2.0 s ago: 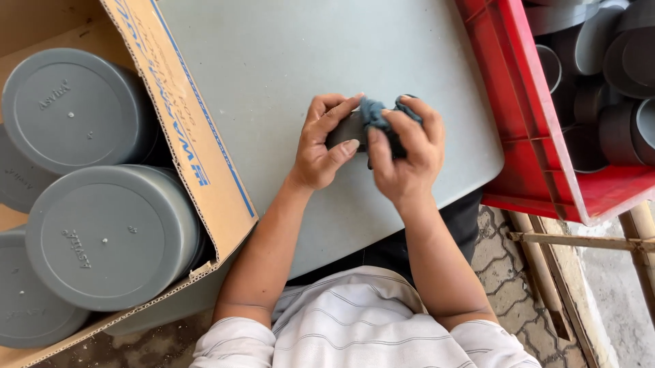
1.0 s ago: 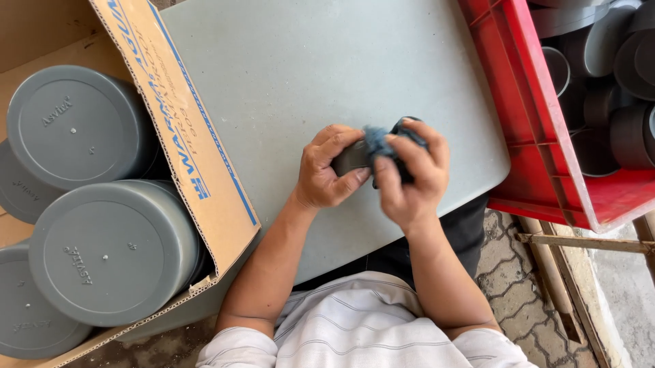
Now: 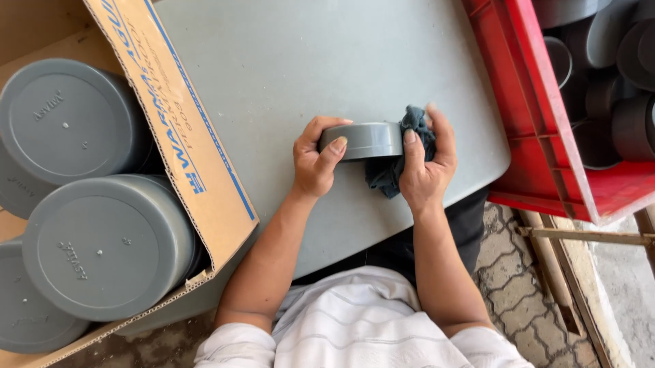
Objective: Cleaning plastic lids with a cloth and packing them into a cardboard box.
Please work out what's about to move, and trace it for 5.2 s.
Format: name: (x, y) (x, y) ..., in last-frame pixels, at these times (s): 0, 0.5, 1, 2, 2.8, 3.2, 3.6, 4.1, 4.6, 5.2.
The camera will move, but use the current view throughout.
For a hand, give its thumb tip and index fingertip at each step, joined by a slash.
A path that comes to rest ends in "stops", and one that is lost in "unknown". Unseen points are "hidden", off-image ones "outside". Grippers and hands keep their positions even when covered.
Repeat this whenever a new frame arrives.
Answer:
round gray plastic lid: (362, 141) (365, 142) (366, 158) (355, 183) (357, 180) (351, 155) (355, 176) (360, 179) (359, 172) (355, 177)
dark blue cloth: (402, 153) (404, 151) (396, 170) (390, 173) (388, 162) (389, 181) (392, 169) (397, 177) (399, 174) (404, 173)
left hand: (343, 143)/(349, 127) (357, 157)/(358, 116) (363, 145)/(363, 114) (352, 145)/(339, 132) (353, 144)/(354, 138) (334, 123)/(335, 122) (354, 138)/(351, 136) (353, 145)/(328, 155) (343, 138)/(351, 133) (348, 143)/(333, 143)
right hand: (413, 131)/(429, 112) (418, 137)/(418, 121) (403, 142)/(404, 124) (370, 153)/(368, 141) (369, 152)/(366, 139) (380, 160)/(380, 147) (374, 153)/(373, 140) (379, 162)/(377, 152) (382, 157)/(384, 149) (376, 161)/(381, 151)

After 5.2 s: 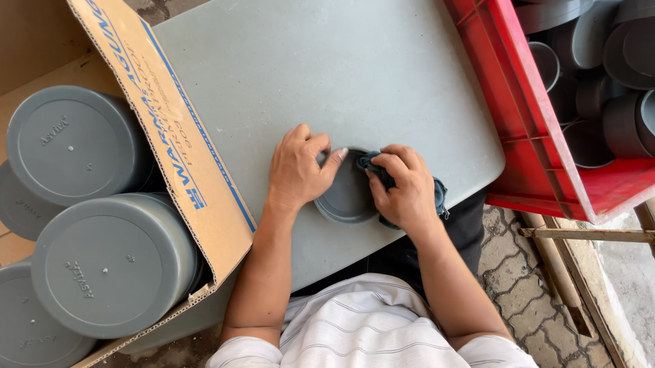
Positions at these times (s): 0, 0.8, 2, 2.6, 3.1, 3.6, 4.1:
round gray plastic lid: (350, 187) (369, 199) (353, 179) (357, 180) (362, 188) (355, 172) (352, 166)
dark blue cloth: (397, 182) (415, 134) (408, 130) (399, 123) (414, 136) (425, 160) (429, 180)
left hand: (341, 155)/(327, 155) (356, 159)/(357, 157) (338, 143)/(342, 138) (339, 148)/(341, 143) (348, 153)/(350, 151) (342, 140)/(344, 132) (333, 135)/(335, 130)
right hand: (370, 171)/(374, 161) (361, 172)/(366, 130) (353, 170)/(365, 135) (361, 160)/(371, 130) (362, 166)/(369, 146) (366, 154)/(380, 144) (370, 164)/(391, 162)

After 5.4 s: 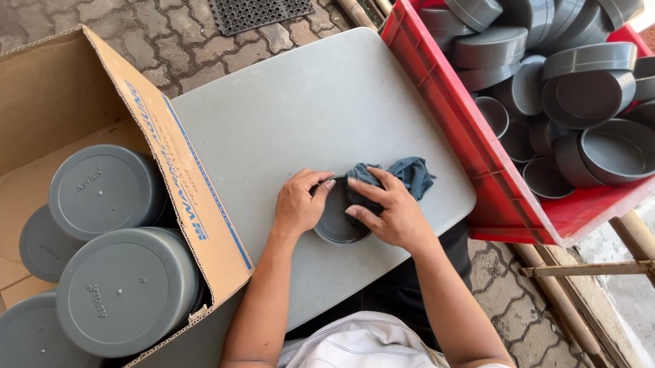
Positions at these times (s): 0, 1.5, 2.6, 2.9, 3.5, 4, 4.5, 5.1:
dark blue cloth: (395, 181) (382, 160) (402, 215) (408, 198) (390, 173) (410, 208) (375, 244) (378, 234)
right hand: (352, 209)/(350, 179) (349, 197)/(343, 179) (364, 198)/(368, 190) (358, 197)/(358, 184) (339, 189)/(335, 171) (354, 201)/(362, 189) (359, 200)/(375, 206) (360, 203)/(373, 198)

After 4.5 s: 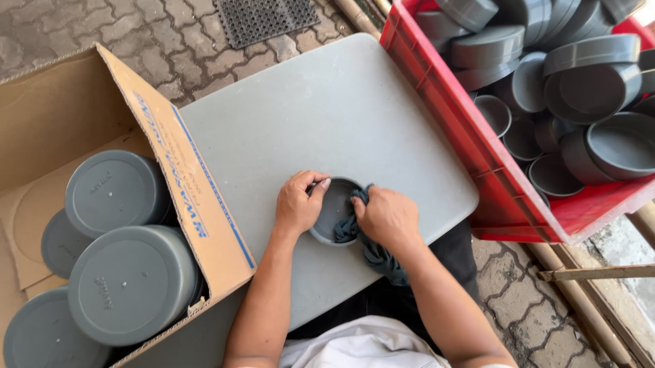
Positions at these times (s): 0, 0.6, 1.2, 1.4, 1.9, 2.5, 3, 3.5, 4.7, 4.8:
round gray plastic lid: (336, 212) (339, 208) (327, 193) (327, 193) (330, 199) (334, 204) (338, 205) (338, 203) (343, 215) (342, 209)
dark blue cloth: (374, 243) (377, 233) (357, 226) (360, 224) (366, 222) (367, 235) (372, 234) (400, 221) (395, 227) (391, 231)
left hand: (327, 181)/(329, 180) (320, 181)/(326, 176) (304, 170)/(306, 163) (314, 170)/(313, 165) (314, 167)/(316, 167) (324, 177)/(328, 172) (325, 175)/(328, 165) (318, 174)/(320, 175) (339, 181)/(342, 181) (334, 178)/(337, 177)
right hand: (356, 200)/(373, 206) (358, 203)/(371, 199) (345, 191)/(362, 192) (345, 183)/(356, 178) (344, 184)/(352, 177) (355, 197)/(365, 193) (362, 201)/(374, 202) (359, 189)/(368, 189) (356, 192)/(361, 190) (366, 194)/(374, 195)

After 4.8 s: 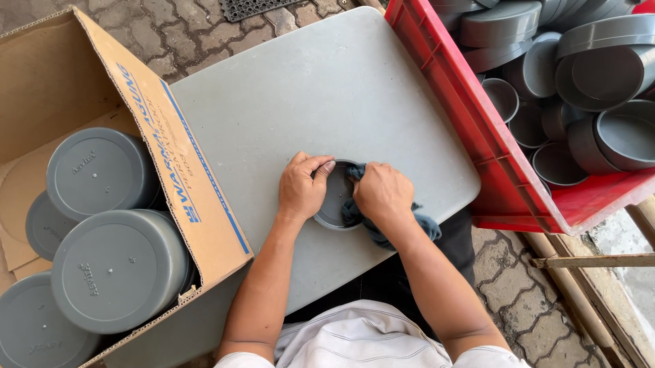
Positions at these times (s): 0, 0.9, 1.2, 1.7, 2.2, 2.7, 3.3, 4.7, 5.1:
dark blue cloth: (389, 219) (385, 204) (391, 205) (372, 184) (380, 191) (363, 188) (369, 187) (367, 203) (376, 190)
right hand: (364, 180)/(372, 181) (365, 196)/(367, 175) (334, 216)/(338, 186) (324, 226)/(320, 209) (334, 205)/(343, 193) (333, 209)/(338, 187) (325, 196)/(343, 171) (330, 214)/(355, 205) (325, 215)/(321, 189)

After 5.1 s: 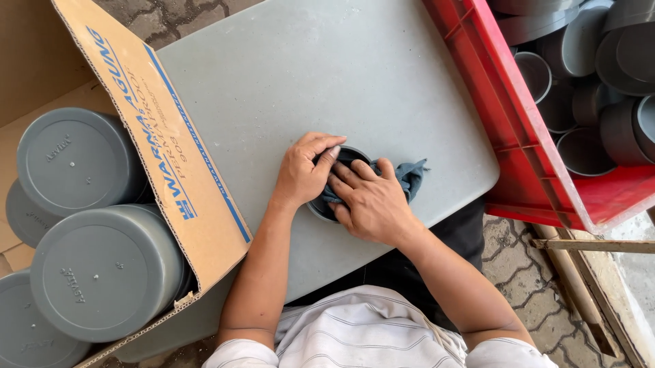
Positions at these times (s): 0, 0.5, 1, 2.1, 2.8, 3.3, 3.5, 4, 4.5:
round gray plastic lid: (342, 183) (350, 174) (350, 173) (348, 173) (347, 174) (350, 172) (351, 173) (348, 177) (346, 183)
left hand: (335, 147)/(346, 141) (325, 148)/(335, 139) (325, 142)/(338, 134) (325, 140)/(334, 133) (336, 147)/(336, 141) (325, 140)/(333, 136) (328, 141)/(337, 138) (333, 146)/(344, 140) (343, 151)/(338, 151)
right hand: (333, 204)/(329, 175) (342, 188)/(340, 160) (335, 187)/(344, 155) (334, 199)/(353, 174) (323, 195)/(328, 169) (328, 199)/(348, 176) (336, 192)/(356, 167) (316, 199)/(339, 161) (304, 230)/(326, 181)

